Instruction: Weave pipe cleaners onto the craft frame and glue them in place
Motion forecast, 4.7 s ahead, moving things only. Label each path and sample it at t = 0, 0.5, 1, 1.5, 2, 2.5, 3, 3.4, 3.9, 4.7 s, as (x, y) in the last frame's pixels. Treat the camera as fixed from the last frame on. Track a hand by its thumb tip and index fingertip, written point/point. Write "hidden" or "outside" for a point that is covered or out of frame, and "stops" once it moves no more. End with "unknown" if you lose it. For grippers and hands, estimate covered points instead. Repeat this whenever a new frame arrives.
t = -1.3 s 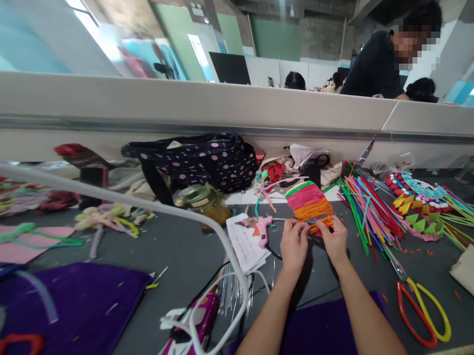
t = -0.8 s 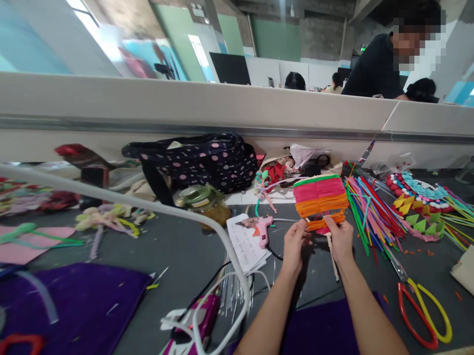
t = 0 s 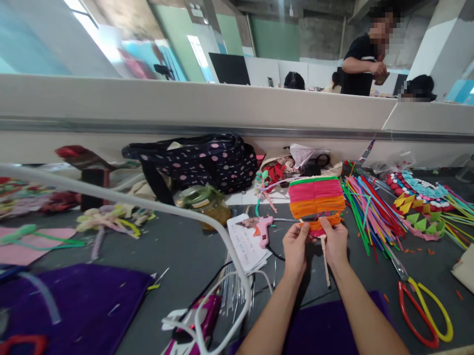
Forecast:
striped pipe cleaner fan with wooden handle: (317, 204) (316, 204) (305, 207) (304, 209) (302, 210) (306, 210) (308, 211) (306, 210) (316, 216) (319, 220)
left hand: (307, 224)/(309, 229) (303, 224)/(309, 223) (310, 225)/(308, 219) (308, 225)/(306, 220) (307, 225)/(306, 222) (309, 225)/(309, 224) (311, 225)/(310, 221) (312, 226)/(312, 222) (312, 227)/(312, 226) (306, 231)/(297, 226)
right hand: (323, 219)/(323, 220) (322, 219)/(320, 219) (322, 219)/(320, 223) (325, 219)/(326, 220) (320, 220)/(324, 220) (323, 219)/(325, 223) (324, 219)/(325, 223) (322, 218)/(325, 222) (329, 219)/(331, 222) (330, 226)/(333, 224)

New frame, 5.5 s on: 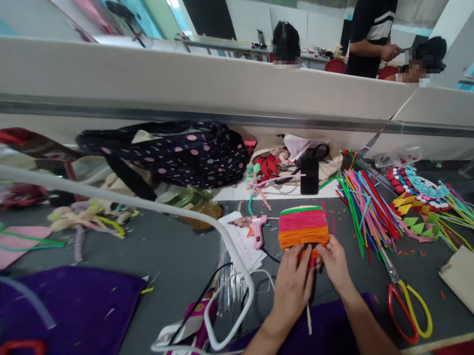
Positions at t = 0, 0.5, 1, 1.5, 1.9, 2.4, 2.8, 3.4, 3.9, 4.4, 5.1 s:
striped pipe cleaner fan with wooden handle: (304, 232) (307, 225) (311, 225) (311, 226) (311, 226) (310, 225) (309, 226) (310, 226) (312, 233) stops
left hand: (310, 269)/(313, 248) (312, 252)/(312, 238) (318, 251)/(316, 236) (320, 256)/(323, 241) (322, 259)/(325, 241) (322, 267)/(316, 242) (318, 268)/(310, 243) (318, 266)/(310, 243) (322, 293)/(325, 268) outside outside
right hand: (318, 245)/(318, 241) (318, 234)/(318, 231) (344, 235)/(337, 230) (332, 245)/(323, 235) (331, 243)/(323, 233) (331, 247)/(322, 234) (327, 251)/(318, 237) (326, 254)/(317, 240) (350, 255)/(344, 241) (288, 249)/(286, 240) (254, 236)/(257, 239)

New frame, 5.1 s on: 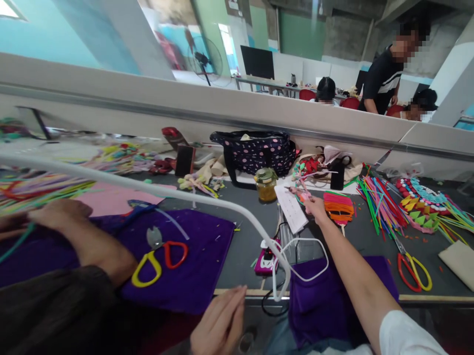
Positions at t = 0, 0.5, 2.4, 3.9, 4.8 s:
pink hot glue gun: (304, 198) (316, 185) (375, 217) stops
left hand: (242, 302)/(250, 293) (264, 220)/(265, 215) (346, 216)/(346, 218) stops
right hand: (303, 202)/(305, 205) (312, 189)/(316, 186) (367, 217)/(364, 224) stops

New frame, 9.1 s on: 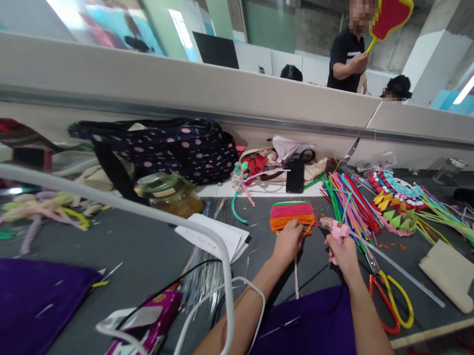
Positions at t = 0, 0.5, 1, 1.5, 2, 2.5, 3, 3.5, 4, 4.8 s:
left hand: (304, 232)/(306, 235) (304, 232)/(305, 235) (306, 233)/(308, 237) (307, 237)/(308, 237) (307, 263)/(311, 233) (315, 261)/(313, 233) (284, 232)/(290, 228) (279, 238)/(286, 236) (302, 241)/(308, 235) (304, 234)/(304, 235)

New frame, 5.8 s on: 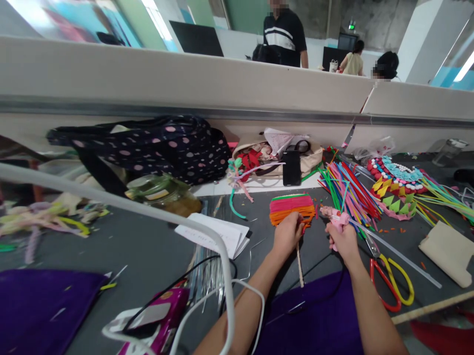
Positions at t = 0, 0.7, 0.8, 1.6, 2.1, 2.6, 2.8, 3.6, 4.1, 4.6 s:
pink hot glue gun: (338, 219) (338, 220) (338, 220) (338, 220) (338, 220) (338, 220) (339, 219) (330, 226) (322, 237) (325, 250)
left hand: (302, 224)/(303, 223) (307, 227)/(307, 228) (308, 227)/(307, 229) (308, 227)/(308, 227) (301, 226)/(305, 226) (280, 218)/(284, 217) (279, 221)/(282, 222) (289, 242)/(284, 237) (297, 240)/(297, 239) (300, 227)/(297, 224)
right hand: (328, 225)/(328, 229) (328, 225)/(328, 231) (328, 225)/(328, 230) (328, 225)/(328, 231) (327, 225)/(327, 231) (326, 226)/(327, 229) (323, 226)/(327, 225) (318, 232)/(320, 227) (308, 243)/(310, 238) (310, 254)/(311, 248)

